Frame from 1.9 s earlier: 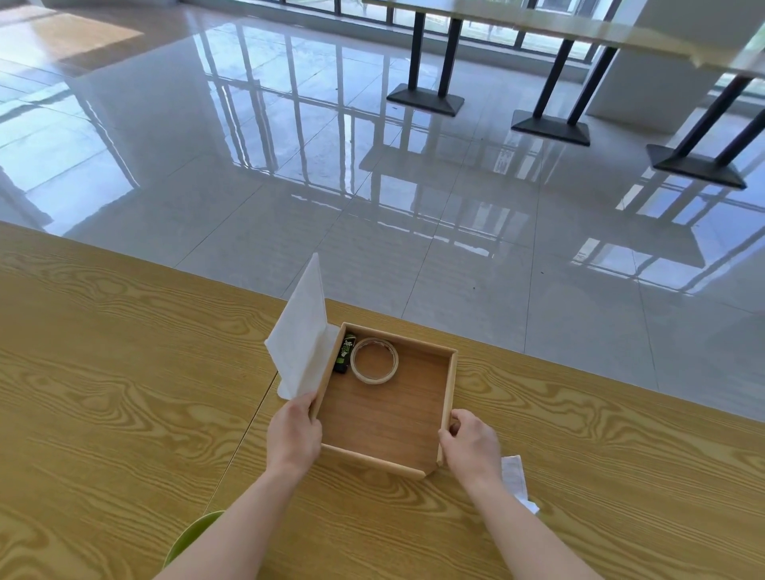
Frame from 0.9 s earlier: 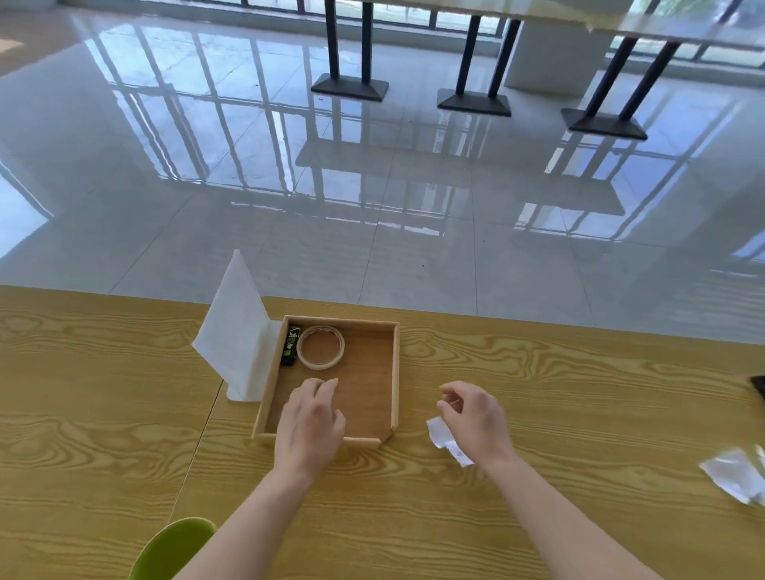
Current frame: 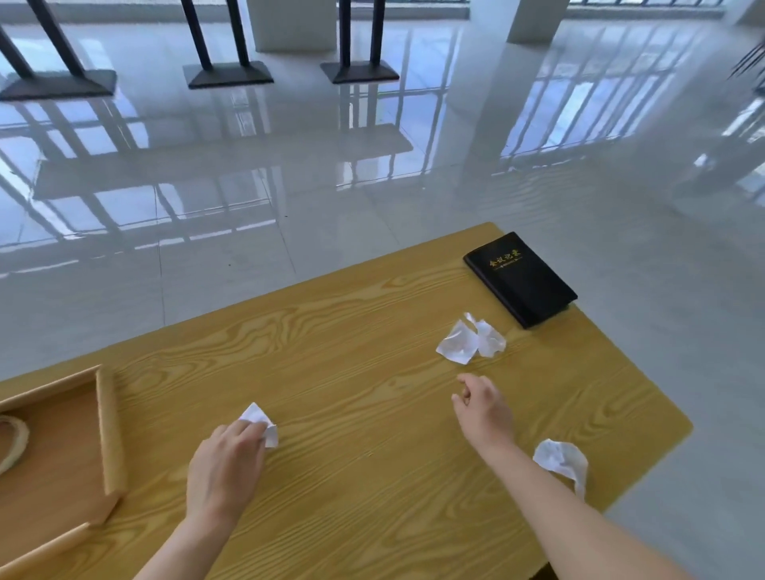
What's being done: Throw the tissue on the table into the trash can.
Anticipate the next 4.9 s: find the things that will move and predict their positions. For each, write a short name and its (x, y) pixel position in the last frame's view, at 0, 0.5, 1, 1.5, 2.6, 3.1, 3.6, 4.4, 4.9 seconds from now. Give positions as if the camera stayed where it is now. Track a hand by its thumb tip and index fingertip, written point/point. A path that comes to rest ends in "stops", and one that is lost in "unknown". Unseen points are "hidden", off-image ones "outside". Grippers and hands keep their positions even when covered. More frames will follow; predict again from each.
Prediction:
folded white tissue: (259, 426) (299, 405) (333, 401) (347, 424) (545, 548) (542, 579) (505, 555) (495, 552) (495, 552)
flat creased white tissue: (458, 343) (457, 343) (442, 363) (446, 420) (625, 550) (613, 564) (558, 562) (546, 547) (546, 547)
left hand: (254, 457)/(261, 447) (301, 425)/(308, 414) (337, 427)/(347, 423) (340, 471)/(351, 468) outside outside (548, 559)/(551, 558) (559, 556)/(554, 542) outside/(619, 556)
right hand: (457, 394)/(459, 377) (466, 368)/(466, 358) (458, 382)/(457, 381) (467, 452)/(466, 457) outside outside (605, 579)/outside (594, 565)/(592, 551) outside/(651, 556)

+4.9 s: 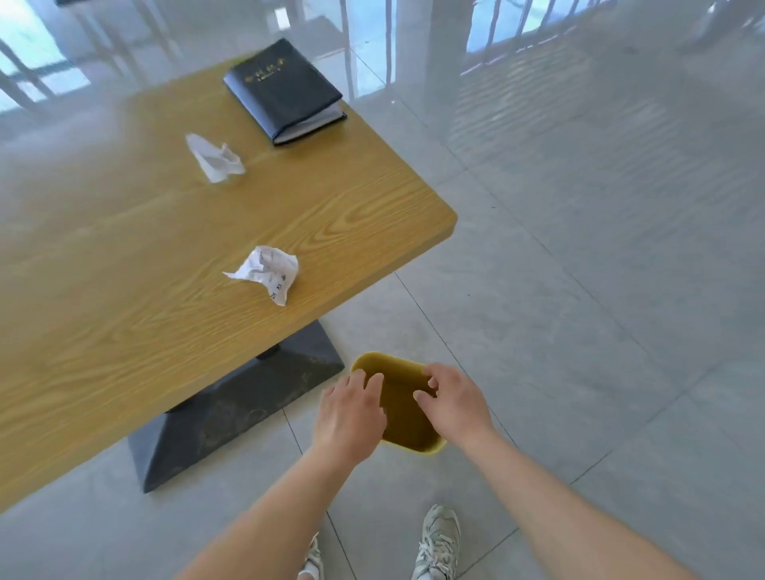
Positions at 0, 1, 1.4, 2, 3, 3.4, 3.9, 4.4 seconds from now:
small crumpled white tissue: (215, 159) (215, 159) (215, 159) (224, 156) (247, 197) (244, 197) (265, 230) (327, 299)
crumpled white tissue with print: (268, 271) (268, 271) (268, 271) (249, 266) (267, 243) (278, 230) (317, 256) (381, 312)
left hand: (382, 397)/(382, 372) (179, 361)/(184, 320) (154, 223)/(162, 199) (196, 150)/(200, 129) (199, 176)/(219, 175) (196, 177)/(219, 166) (221, 221)/(233, 219) (301, 304)/(310, 297)
right hand: (416, 387)/(422, 369) (329, 318)/(327, 285) (260, 247)/(273, 223) (243, 260)/(244, 235) (262, 230)/(268, 226) (270, 221)/(276, 221) (313, 247)/(319, 248) (382, 308)/(384, 304)

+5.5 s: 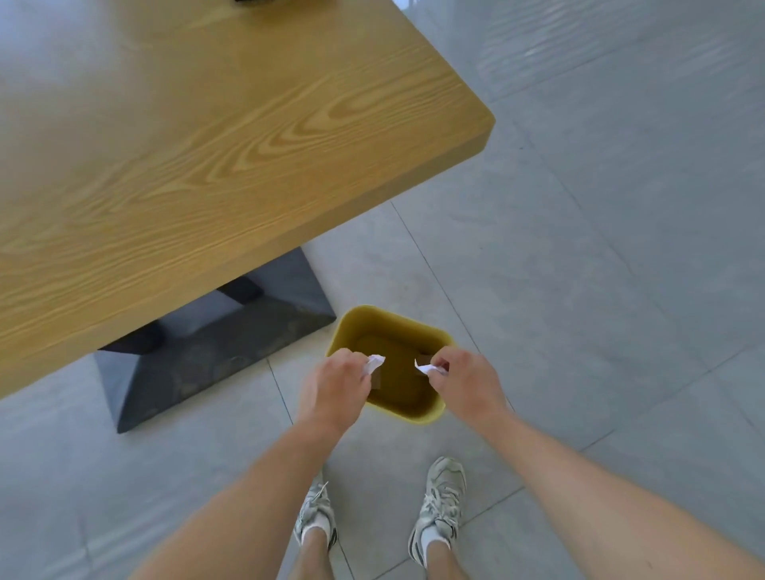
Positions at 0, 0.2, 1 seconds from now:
left hand: (371, 361)/(358, 381) (373, 365)/(363, 383) (377, 372)/(378, 351)
right hand: (432, 368)/(431, 370) (429, 369)/(429, 371) (416, 362)/(424, 356)

